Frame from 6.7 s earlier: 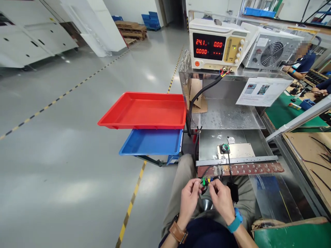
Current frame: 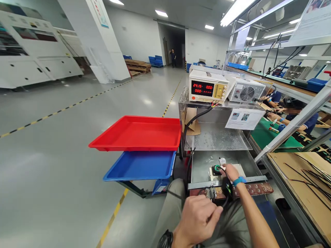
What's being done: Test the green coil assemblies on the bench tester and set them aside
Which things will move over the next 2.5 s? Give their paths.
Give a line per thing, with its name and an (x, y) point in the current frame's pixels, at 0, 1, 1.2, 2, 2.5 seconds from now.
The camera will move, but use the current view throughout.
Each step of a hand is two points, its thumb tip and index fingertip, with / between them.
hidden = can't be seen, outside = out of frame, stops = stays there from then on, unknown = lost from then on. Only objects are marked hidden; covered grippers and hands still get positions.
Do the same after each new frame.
green coil assembly with black box and cable: (227, 187) (230, 209) (230, 212) (228, 216) (228, 215)
left hand: (220, 208)/(214, 221) (207, 209)/(201, 217) (203, 226)/(196, 235) (195, 211)/(200, 206) (194, 209)/(199, 206)
right hand: (225, 165)/(225, 165) (211, 219)/(209, 223) (207, 230)/(206, 235) (201, 207)/(200, 214) (201, 207)/(198, 214)

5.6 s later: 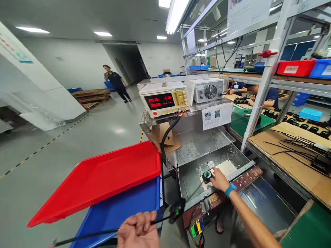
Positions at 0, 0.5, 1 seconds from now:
green coil assembly with black box and cable: (176, 210) (203, 188) outside
right hand: (211, 177)/(210, 171) (219, 164)/(222, 160) outside

